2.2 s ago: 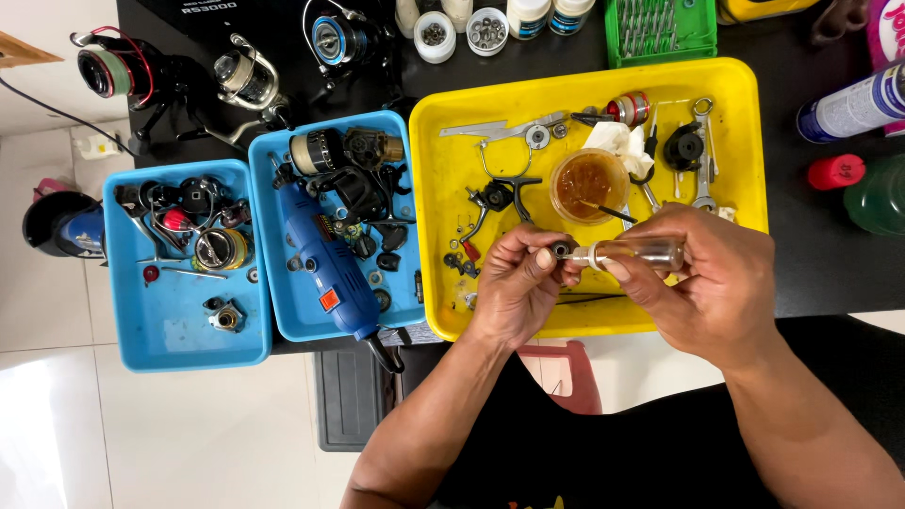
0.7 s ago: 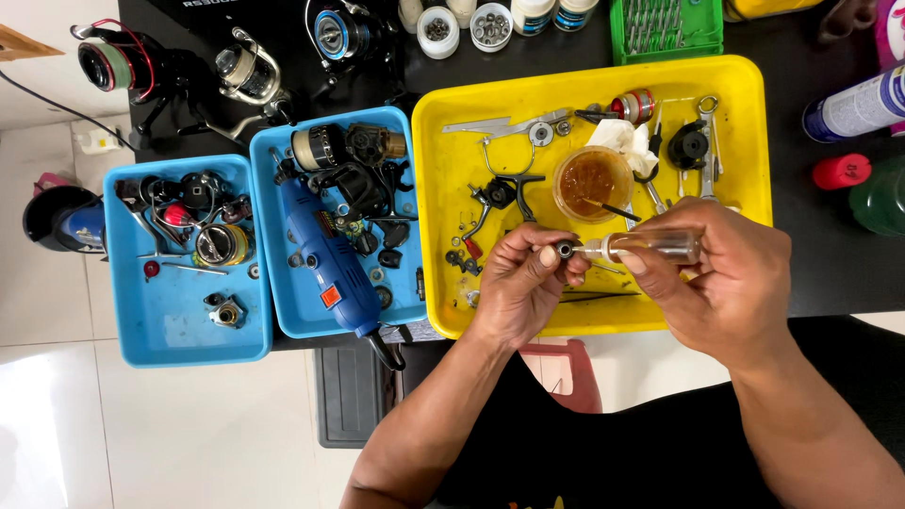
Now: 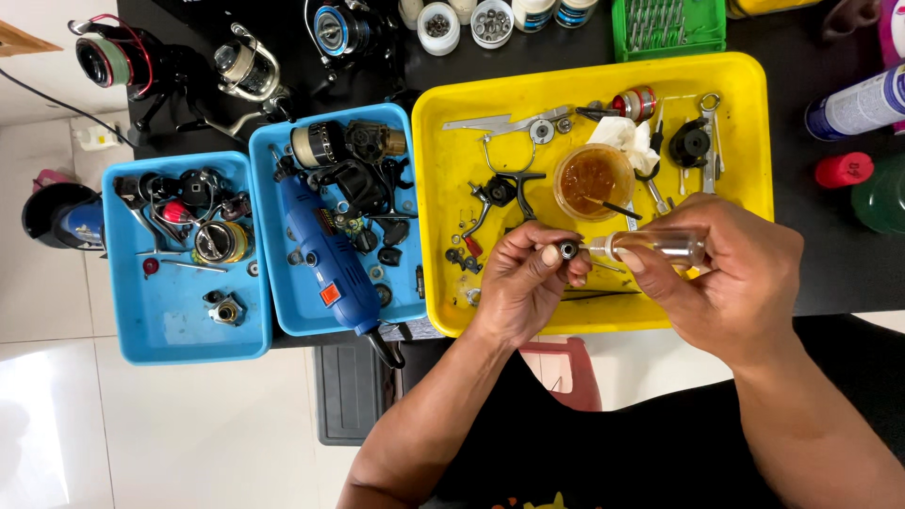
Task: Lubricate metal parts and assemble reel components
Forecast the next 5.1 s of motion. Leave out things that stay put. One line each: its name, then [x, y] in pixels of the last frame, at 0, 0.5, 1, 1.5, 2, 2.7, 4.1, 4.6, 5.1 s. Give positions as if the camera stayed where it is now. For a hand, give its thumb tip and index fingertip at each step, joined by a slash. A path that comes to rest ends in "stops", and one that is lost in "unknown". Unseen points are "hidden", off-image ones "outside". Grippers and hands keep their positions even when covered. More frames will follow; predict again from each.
clear needle-tip oil bottle: [655, 247] [651, 247] [650, 248] [651, 248] [650, 249] [645, 255] [669, 247] [745, 204] [692, 209]
right hand: [626, 251]/[653, 240] [622, 251]/[650, 240] [624, 251]/[647, 241] [622, 251]/[646, 244] [625, 255]/[648, 241] [614, 260]/[637, 246] [646, 255]/[657, 235] [731, 232]/[714, 182] [650, 212]/[669, 181]

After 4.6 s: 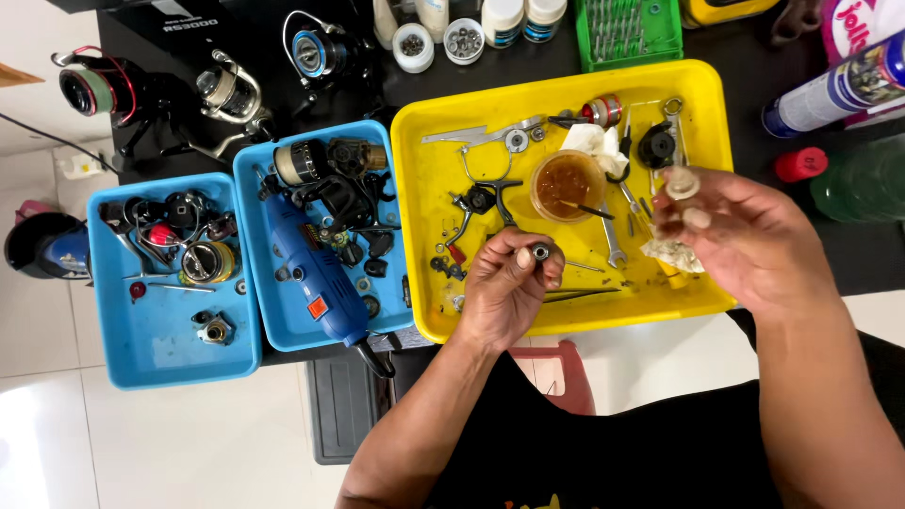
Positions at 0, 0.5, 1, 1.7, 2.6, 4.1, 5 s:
clear needle-tip oil bottle: [683, 195] [644, 205] [639, 198] stops
small dark cylindrical bearing: [540, 252] [545, 259] [554, 265] [567, 275] [556, 281] [562, 277] [573, 302]
left hand: [529, 256]/[538, 244] [536, 263]/[548, 246] [547, 276]/[553, 256] [558, 285]/[558, 264] [556, 301]/[549, 274] [566, 294]/[550, 269] [580, 324]/[566, 294]
right hand: [692, 226]/[673, 180] [621, 212]/[637, 182] [638, 223]/[671, 158] [623, 318]/[599, 283] [657, 328]/[615, 210] [651, 323]/[634, 213] [625, 331]/[608, 299]

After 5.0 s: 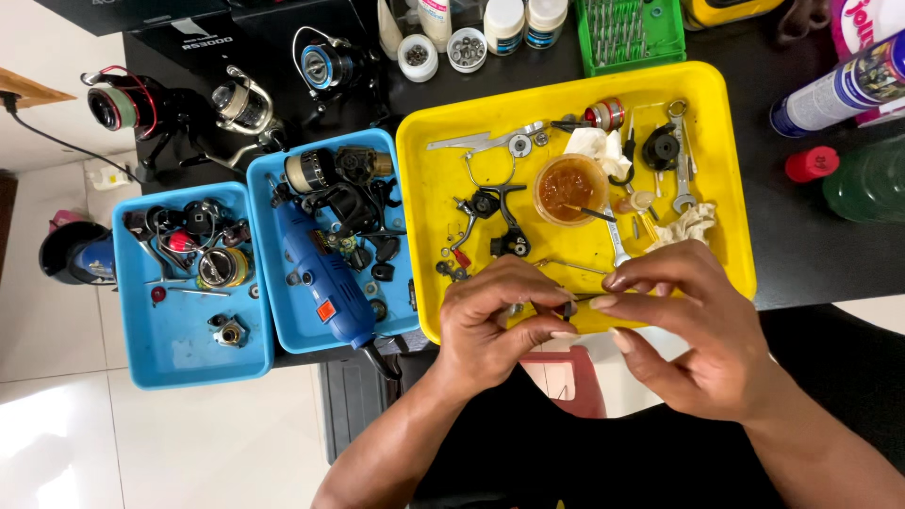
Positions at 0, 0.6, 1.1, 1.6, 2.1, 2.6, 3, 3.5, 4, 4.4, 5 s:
small dark cylindrical bearing: [567, 307] [573, 318] [568, 306] [556, 299] [547, 296] [540, 303] [536, 300] [534, 296] [534, 290] [536, 285] [540, 286]
left hand: [574, 328]/[561, 299] [579, 337]/[573, 308] [573, 324]/[560, 298] [562, 314]/[548, 293] [550, 311]/[543, 287] [546, 319]/[537, 292] [539, 318]/[526, 298] [540, 314]/[524, 295] [539, 310]/[523, 289] [539, 298]/[525, 284] [543, 302]/[530, 285]
right hand: [619, 336]/[602, 304] [611, 342]/[594, 321] [625, 351]/[616, 323] [620, 354]/[601, 311] [618, 359]/[589, 291] [648, 377]/[598, 242] [606, 380]/[600, 271] [647, 359]/[599, 232] [641, 345]/[595, 221] [585, 356]/[610, 287] [591, 360]/[557, 295]

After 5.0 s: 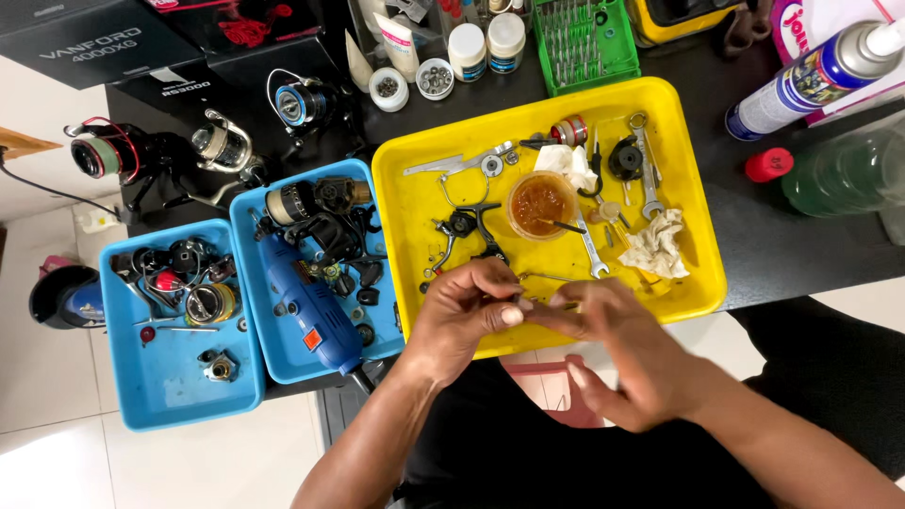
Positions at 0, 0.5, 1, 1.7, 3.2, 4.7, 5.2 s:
left hand: [519, 315]/[506, 300] [517, 302]/[508, 290] [517, 300]/[510, 285] [518, 301]/[511, 288] [517, 307]/[513, 290] [517, 298]/[515, 281] [509, 298]/[507, 281]
right hand: [571, 368]/[533, 307] [563, 348]/[536, 321] [563, 343]/[531, 295] [562, 373]/[586, 261] [558, 357]/[531, 312] [576, 402]/[598, 252] [633, 377]/[572, 235]

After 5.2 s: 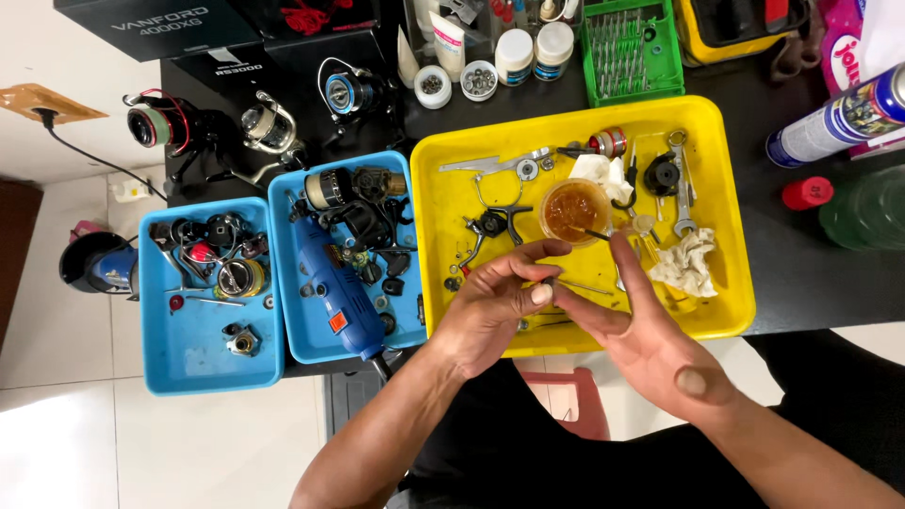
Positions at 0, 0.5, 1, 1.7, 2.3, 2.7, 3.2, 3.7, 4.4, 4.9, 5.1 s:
small dark cylindrical bearing: [547, 283] [550, 286] [549, 291] [550, 289] [550, 290] [554, 285] [550, 289] [548, 291] [552, 281] [542, 300] [571, 317]
left hand: [548, 296]/[548, 279] [551, 296]/[555, 281] [553, 302]/[555, 284] [554, 300]/[553, 283] [551, 300]/[556, 281] [557, 297]/[556, 279] [554, 302]/[552, 281] [547, 307]/[554, 280] [554, 293]/[558, 271] [536, 310]/[548, 292] [564, 323]/[585, 307]
right hand: [680, 379]/[618, 239] [630, 442]/[636, 258] [589, 448]/[624, 297] [565, 428]/[600, 338] [715, 384]/[628, 247] [658, 423]/[597, 277] [624, 432]/[565, 312] [726, 356]/[590, 263] [721, 328]/[600, 244] [592, 315]/[600, 284] [579, 330]/[581, 302]

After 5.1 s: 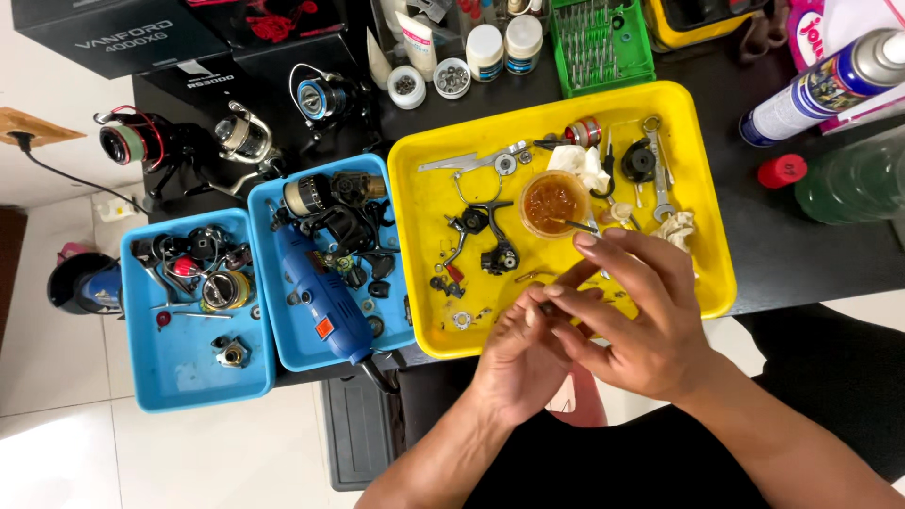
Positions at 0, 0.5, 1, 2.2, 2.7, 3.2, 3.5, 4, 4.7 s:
small dark cylindrical bearing: [546, 307] [580, 261] [559, 258] stops
silver drive gear with shaft: hidden hidden [480, 315] [486, 322] [490, 305] [513, 288] [506, 289] [519, 286] [533, 300]
left hand: [540, 314]/[560, 296] [511, 331]/[496, 282] [430, 305]/[419, 279] [451, 278]/[442, 265] [499, 322]/[485, 277] [531, 300]/[519, 271] [524, 301]/[515, 274] [537, 305]/[527, 271] [549, 310]/[539, 287]
right hand: [553, 320]/[555, 292] [573, 266]/[588, 255] [562, 275]/[574, 256] [499, 325]/[506, 306] [514, 297]/[503, 289] [539, 286]/[534, 298] [537, 287]/[534, 302] [550, 305]/[548, 282] [559, 316]/[559, 301]

